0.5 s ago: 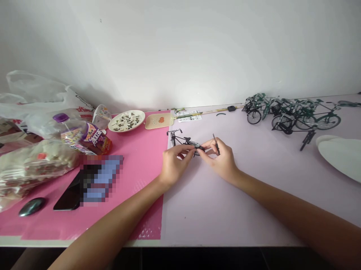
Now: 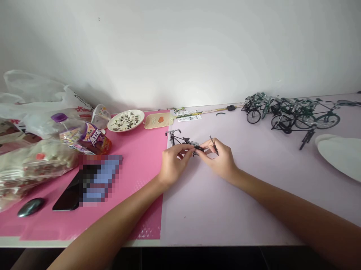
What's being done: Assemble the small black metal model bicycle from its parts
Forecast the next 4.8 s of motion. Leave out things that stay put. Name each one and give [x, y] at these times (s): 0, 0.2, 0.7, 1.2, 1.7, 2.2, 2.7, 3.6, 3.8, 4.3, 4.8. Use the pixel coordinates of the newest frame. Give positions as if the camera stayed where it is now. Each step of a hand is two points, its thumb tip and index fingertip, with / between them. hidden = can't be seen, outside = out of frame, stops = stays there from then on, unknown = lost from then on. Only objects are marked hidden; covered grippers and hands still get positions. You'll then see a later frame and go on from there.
small black model bicycle: [186, 142] [186, 142] [186, 143] [186, 143] [186, 143] [186, 143] [189, 137] [190, 139] [192, 140] [195, 142] [196, 144]
thin dark mini screwdriver: [214, 146] [214, 145] [213, 145] [215, 145] [215, 145] [218, 145] [203, 152] [215, 142] [214, 141] stops
left hand: [194, 150]/[194, 149] [193, 150]/[193, 149] [192, 150]/[197, 147] [192, 151]/[194, 146] [194, 150]/[190, 148] [197, 150]/[189, 152] [193, 144]/[192, 149] [196, 147]/[193, 147] [198, 148]/[195, 148] [201, 152]/[197, 151] [202, 154]/[200, 150]
right hand: [199, 151]/[209, 155] [199, 151]/[212, 156] [198, 151]/[213, 156] [199, 150]/[212, 155] [200, 151]/[211, 154] [201, 148]/[215, 154] [198, 154]/[198, 156] [207, 143]/[207, 142] stops

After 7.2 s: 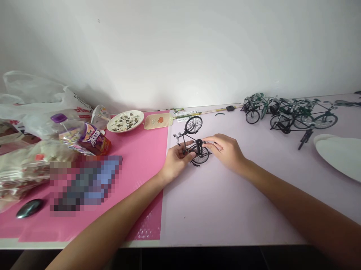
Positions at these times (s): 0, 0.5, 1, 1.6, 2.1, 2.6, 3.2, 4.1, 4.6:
right hand: [204, 144]/[202, 142] [204, 144]/[202, 143] [229, 130]/[219, 134] [205, 143]/[205, 144] [205, 144]/[205, 144] [203, 145]/[205, 145] [208, 142]/[201, 147] [205, 144]/[199, 141] [216, 142]/[201, 143]

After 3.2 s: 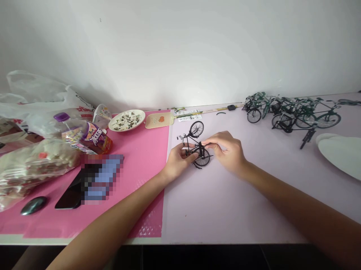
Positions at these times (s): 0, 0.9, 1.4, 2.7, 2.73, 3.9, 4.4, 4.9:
small black model bicycle: [197, 146] [197, 145] [196, 144] [195, 143] [195, 143] [188, 137] [186, 136] [180, 135]
thin dark mini screwdriver: [210, 145] hidden hidden hidden hidden [222, 136] [220, 139] [217, 142]
left hand: [201, 154]/[194, 148] [201, 153]/[194, 147] [201, 153]/[193, 147] [201, 152]/[193, 147] [201, 152]/[193, 147] [194, 143]/[185, 140] [193, 142]/[182, 141] [188, 141]/[177, 141]
right hand: [209, 141]/[202, 146] [206, 143]/[200, 140] [218, 141]/[202, 142] [203, 146]/[204, 148] [203, 146]/[204, 148] [216, 137]/[217, 140] [215, 144]/[218, 146] [210, 142]/[204, 145]

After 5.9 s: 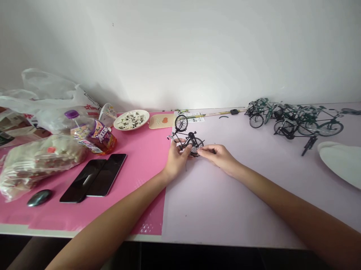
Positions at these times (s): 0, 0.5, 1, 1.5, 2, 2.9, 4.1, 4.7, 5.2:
thin dark mini screwdriver: [212, 151] [211, 152] [211, 152] [212, 150] [215, 149] [213, 152] [225, 142] [221, 144] [217, 146]
left hand: [194, 144]/[183, 142] [195, 144]/[184, 142] [195, 145]/[184, 142] [201, 153]/[184, 142] [202, 155]/[189, 142] [203, 153]/[190, 143] stops
right hand: [197, 150]/[197, 154] [197, 152]/[195, 155] [198, 154]/[197, 154] [198, 153]/[199, 152] [202, 150]/[202, 147] [201, 151]/[201, 153] [217, 143]/[216, 146] [216, 143]/[216, 145] [208, 145]/[209, 147]

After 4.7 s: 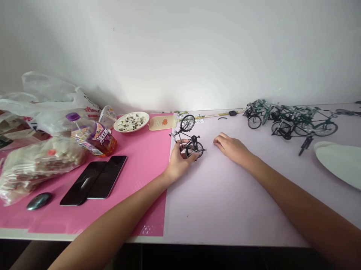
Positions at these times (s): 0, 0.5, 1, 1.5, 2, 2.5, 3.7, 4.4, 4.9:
thin dark mini screwdriver: [221, 145] [217, 147] [216, 148] [214, 150] [213, 152] [213, 151] [217, 142] [206, 149] [206, 148]
right hand: [216, 143]/[216, 146] [208, 146]/[208, 148] [202, 152]/[203, 154] [202, 153]/[203, 154] [201, 152]/[201, 154] [201, 151]/[200, 154] [217, 144]/[209, 138] [210, 148]/[201, 148] [209, 149]/[202, 149]

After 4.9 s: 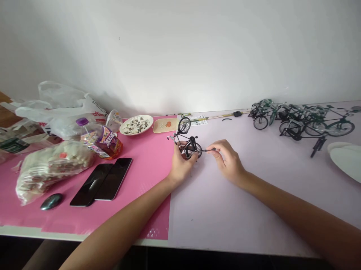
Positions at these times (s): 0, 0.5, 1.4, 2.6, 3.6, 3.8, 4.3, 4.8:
right hand: [213, 151]/[206, 151] [213, 151]/[207, 151] [214, 151]/[208, 153] [208, 153]/[209, 156] [206, 156]/[209, 159] [207, 154]/[214, 162] [207, 157]/[209, 157] [205, 155]/[211, 160]

